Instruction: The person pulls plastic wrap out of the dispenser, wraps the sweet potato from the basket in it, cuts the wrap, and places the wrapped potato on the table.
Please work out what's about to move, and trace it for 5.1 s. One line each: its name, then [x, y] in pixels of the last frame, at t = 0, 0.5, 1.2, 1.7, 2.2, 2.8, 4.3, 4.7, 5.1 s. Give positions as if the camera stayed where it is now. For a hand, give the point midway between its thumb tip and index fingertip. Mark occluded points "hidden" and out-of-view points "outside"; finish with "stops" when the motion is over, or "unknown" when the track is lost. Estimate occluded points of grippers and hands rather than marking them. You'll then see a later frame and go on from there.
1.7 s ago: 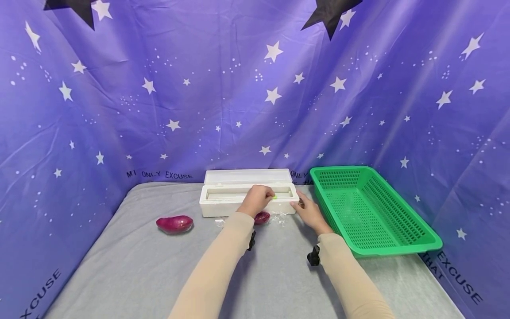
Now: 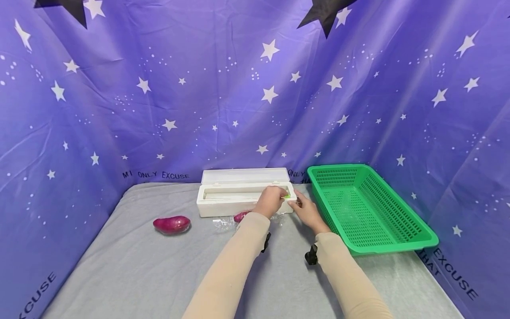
purple sweet potato in plastic wrap: [241, 217] [241, 217] [241, 217] [241, 217] [241, 217] [246, 217] [250, 227] [250, 230] [250, 233]
left hand: [289, 198] [290, 199] [289, 195] [269, 195] [256, 208] [247, 221] [248, 230] stops
right hand: [296, 196] [296, 195] [299, 195] [290, 196] [271, 211] [264, 217] [266, 221] [267, 223] [267, 225]

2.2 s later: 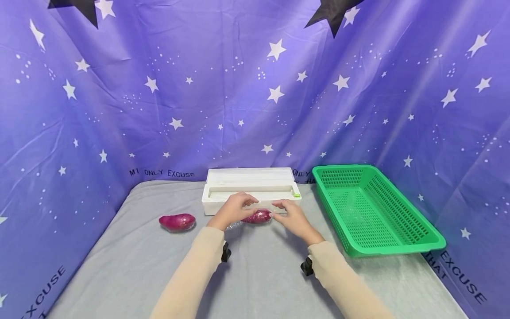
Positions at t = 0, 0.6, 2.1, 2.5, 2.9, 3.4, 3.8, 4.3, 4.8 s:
purple sweet potato in plastic wrap: [256, 216] [255, 215] [258, 223] [258, 225] [258, 227] [259, 230] [258, 232] [258, 234] [260, 239]
left hand: [260, 207] [252, 220] [252, 229] [252, 230] [253, 231] [252, 234] stops
right hand: [275, 210] [268, 217] [271, 221] [271, 222] [272, 225] [272, 229] [272, 232] [273, 234] [275, 237]

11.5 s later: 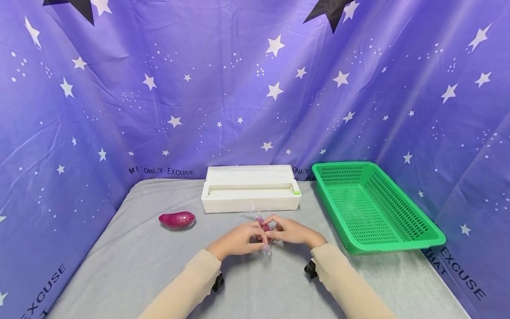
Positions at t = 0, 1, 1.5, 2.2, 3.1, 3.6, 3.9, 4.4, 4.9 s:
left hand: [270, 248] [263, 238] [267, 241] [268, 236] [265, 233] [265, 229] [265, 228] [265, 231] [258, 229]

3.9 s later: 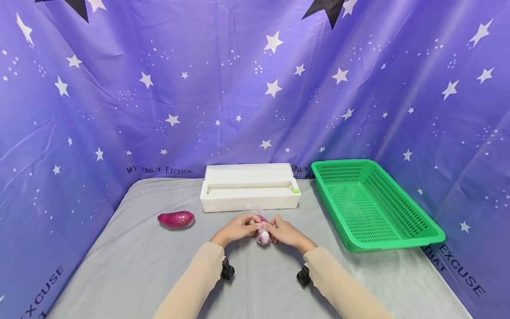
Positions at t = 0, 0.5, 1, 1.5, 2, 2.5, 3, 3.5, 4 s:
left hand: [264, 227] [265, 230] [257, 228] [257, 221] [260, 216] [262, 214] [266, 224] [267, 233] [267, 236]

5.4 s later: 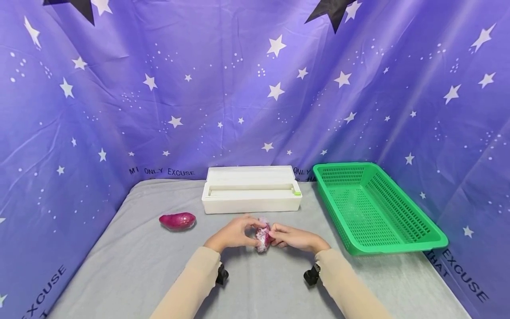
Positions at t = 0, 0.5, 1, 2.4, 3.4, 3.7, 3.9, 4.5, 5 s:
purple sweet potato in plastic wrap: [263, 236] [264, 236] [263, 234] [263, 232] [261, 223] [260, 223] [259, 223] [258, 220] [256, 220]
left hand: [267, 237] [265, 237] [256, 237] [259, 233] [256, 219] [256, 218] [255, 217] [254, 220] [252, 220]
right hand: [275, 237] [275, 223] [274, 229] [277, 232] [273, 224] [271, 225] [270, 226] [269, 224] [271, 222]

